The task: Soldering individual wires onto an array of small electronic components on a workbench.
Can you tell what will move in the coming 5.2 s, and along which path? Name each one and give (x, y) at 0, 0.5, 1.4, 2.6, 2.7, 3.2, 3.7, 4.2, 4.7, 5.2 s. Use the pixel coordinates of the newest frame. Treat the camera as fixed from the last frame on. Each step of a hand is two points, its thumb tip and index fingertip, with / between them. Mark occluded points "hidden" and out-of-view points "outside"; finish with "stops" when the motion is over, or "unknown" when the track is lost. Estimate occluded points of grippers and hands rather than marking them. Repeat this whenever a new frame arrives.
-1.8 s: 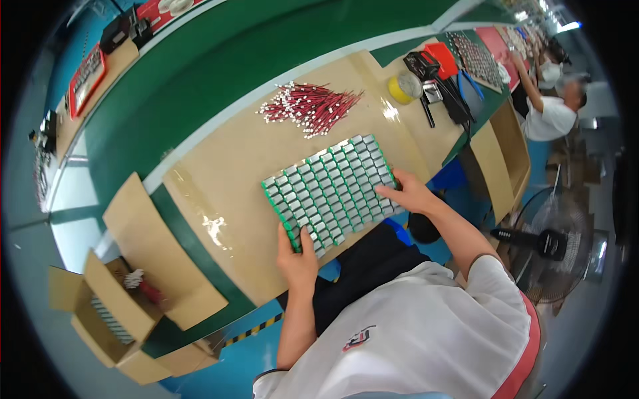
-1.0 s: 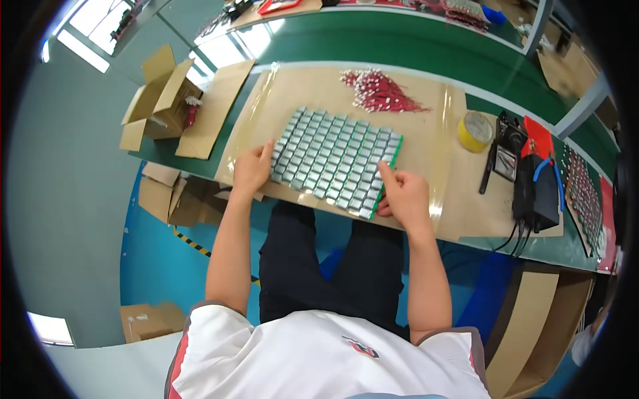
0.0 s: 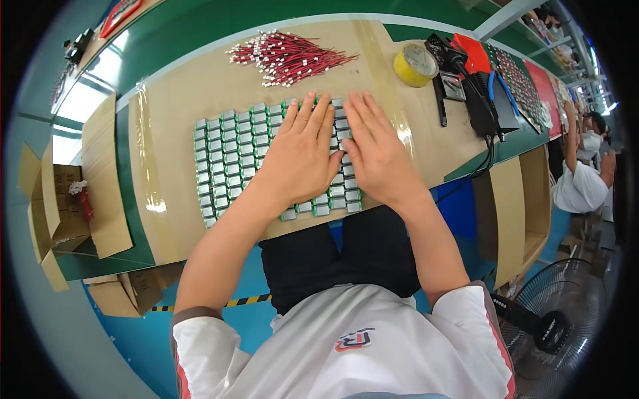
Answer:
single strip of battery cells: (346, 150) (343, 154) (349, 148) (363, 147) (362, 146) (364, 139) (367, 140) (371, 137) stops
left hand: (337, 151)/(330, 107) (336, 153)/(326, 108) (339, 200)/(336, 149) (342, 220)/(346, 203) (342, 219)/(346, 203) (343, 210)/(349, 198) (352, 218)/(353, 205) (268, 236)/(264, 232) (270, 227)/(267, 224) (268, 222)/(269, 214)
right hand: (352, 139)/(351, 106) (345, 141)/(338, 108) (345, 198)/(348, 148) (352, 139)/(364, 110) (352, 139)/(364, 110) (354, 124)/(364, 98) (353, 113)/(358, 91) (369, 209)/(365, 202) (365, 217)/(356, 205) (369, 207)/(358, 194)

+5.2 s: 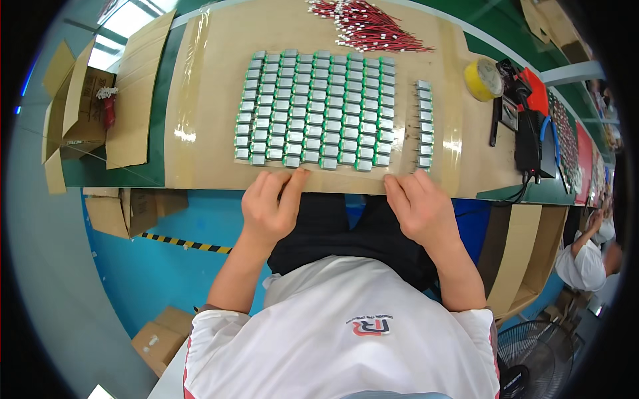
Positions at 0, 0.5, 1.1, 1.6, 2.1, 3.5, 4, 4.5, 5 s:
single strip of battery cells: (425, 125) (427, 136) (444, 124) (428, 122) (410, 117) (408, 111) (408, 113) (412, 118) (411, 119)
left hand: (295, 177)/(300, 168) (387, 127)/(405, 112) (411, 109)/(410, 105) (413, 169)/(404, 163) (417, 173)/(403, 156) (418, 161)/(404, 159) (426, 167)/(410, 162) (419, 178)/(407, 157) (419, 178)/(411, 156)
right hand: (399, 195)/(394, 178) (417, 170)/(439, 156) (465, 151)/(466, 134) (449, 111)/(435, 96) (410, 90)/(425, 80) (401, 104)/(415, 81) (398, 105)/(411, 85) (408, 125)/(421, 105) (405, 122)/(415, 101)

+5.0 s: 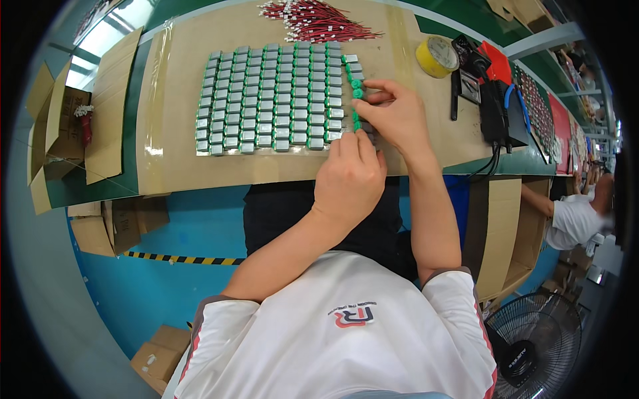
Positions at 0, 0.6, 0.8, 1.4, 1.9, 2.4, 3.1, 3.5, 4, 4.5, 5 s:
left hand: (376, 156)/(363, 134) (365, 162)/(355, 141) (368, 161)/(359, 140) (368, 159)/(360, 140) (370, 160)/(364, 143) (369, 159)/(363, 143) (366, 149)/(361, 136) (364, 149)/(359, 137) (364, 149)/(359, 127) (365, 146)/(358, 127) (371, 149)/(360, 123)
right hand: (355, 104)/(366, 85) (352, 99)/(361, 83) (350, 96)/(362, 78) (353, 111)/(369, 88) (357, 85)/(372, 67) (350, 60)/(361, 51) (352, 58)/(358, 45) (353, 65)/(358, 49) (351, 79)/(355, 64) (353, 73)/(352, 57) (355, 60)/(349, 47)

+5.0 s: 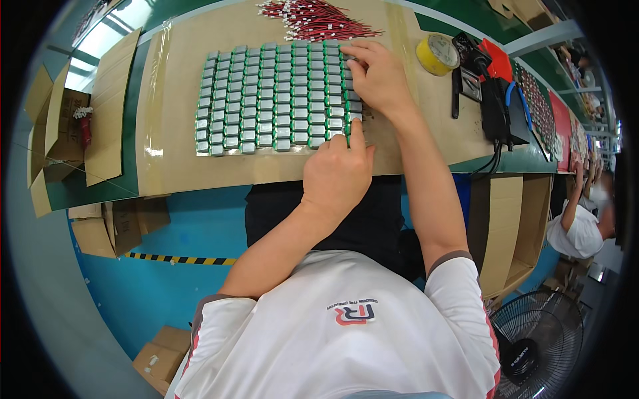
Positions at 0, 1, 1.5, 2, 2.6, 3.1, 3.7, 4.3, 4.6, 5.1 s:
array of silver and green battery cells: (275, 98) (275, 98) (275, 99) (280, 98) (280, 99) stops
left hand: (370, 149)/(358, 123) (223, 111)/(208, 111) (189, 94)/(188, 111) (198, 99)/(190, 115) (207, 158)/(189, 130) (206, 157)/(190, 135) (207, 158)/(192, 138) (210, 162)/(200, 143) stops
right hand: (353, 60)/(346, 46) (357, 106)/(360, 96) (380, 157)/(379, 142) (374, 167)/(375, 147) (374, 176)/(379, 158) (375, 175)/(381, 159) (366, 156)/(370, 151) (362, 154)/(361, 158) unknown

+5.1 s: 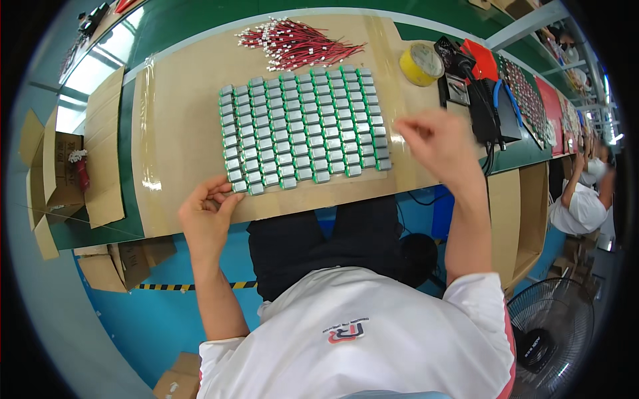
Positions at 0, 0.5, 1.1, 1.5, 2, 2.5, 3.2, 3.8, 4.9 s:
array of silver and green battery cells: (305, 128) (305, 128) (307, 128) (308, 128) (309, 126) (308, 124) (312, 121) (311, 124) (319, 119)
left hand: (237, 196)/(223, 178) (241, 197)/(228, 180) (238, 195)/(224, 177) (235, 193)/(223, 173) (242, 192)/(227, 172) (237, 187)/(216, 156) (216, 138)/(213, 143) (226, 134)/(216, 147) (205, 158)/(210, 165)
right hand: (397, 129)/(399, 123) (334, 57)/(328, 49) (355, 74)/(350, 65) (353, 77)/(347, 62) (357, 79)/(352, 66) (363, 73)/(359, 59) (413, 149)/(409, 139) (393, 165)/(400, 143) (380, 167)/(393, 144)

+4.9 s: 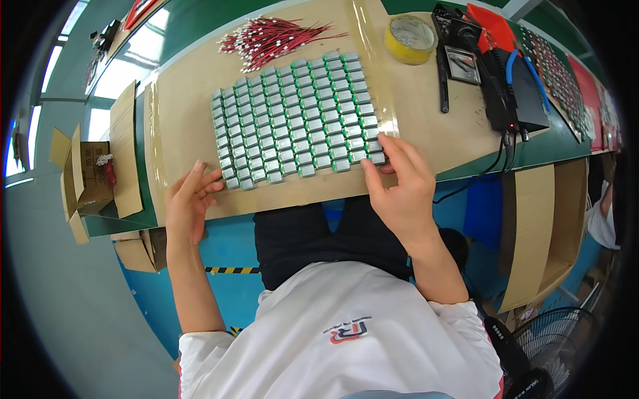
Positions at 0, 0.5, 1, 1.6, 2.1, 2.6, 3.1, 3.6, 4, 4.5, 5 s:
array of silver and green battery cells: (296, 118) (296, 116) (296, 116) (294, 115) (292, 113) (291, 114) (311, 115) (284, 122) (288, 125) stops
single strip of battery cells: (365, 106) (366, 104) (362, 102) (371, 101) (373, 98) (373, 100) (395, 103) (366, 104) (362, 113) stops
left hand: (199, 163)/(211, 166) (200, 149)/(207, 152) (209, 98)/(218, 107) (206, 115)/(221, 121) (203, 131)/(224, 124) (210, 164)/(227, 141) (202, 143)/(212, 124) (211, 110)/(214, 91) (168, 219)/(163, 213) (197, 211)/(196, 205) (118, 291)/(155, 290)
right hand: (370, 162)/(382, 137) (379, 128)/(387, 106) (358, 87)/(357, 61) (387, 117)/(387, 105) (391, 113)/(391, 103) (398, 117)/(399, 105) (388, 135)/(391, 119) (381, 135)/(383, 119) (389, 141)/(393, 121) (404, 106)/(407, 84) (238, 277)/(211, 254)

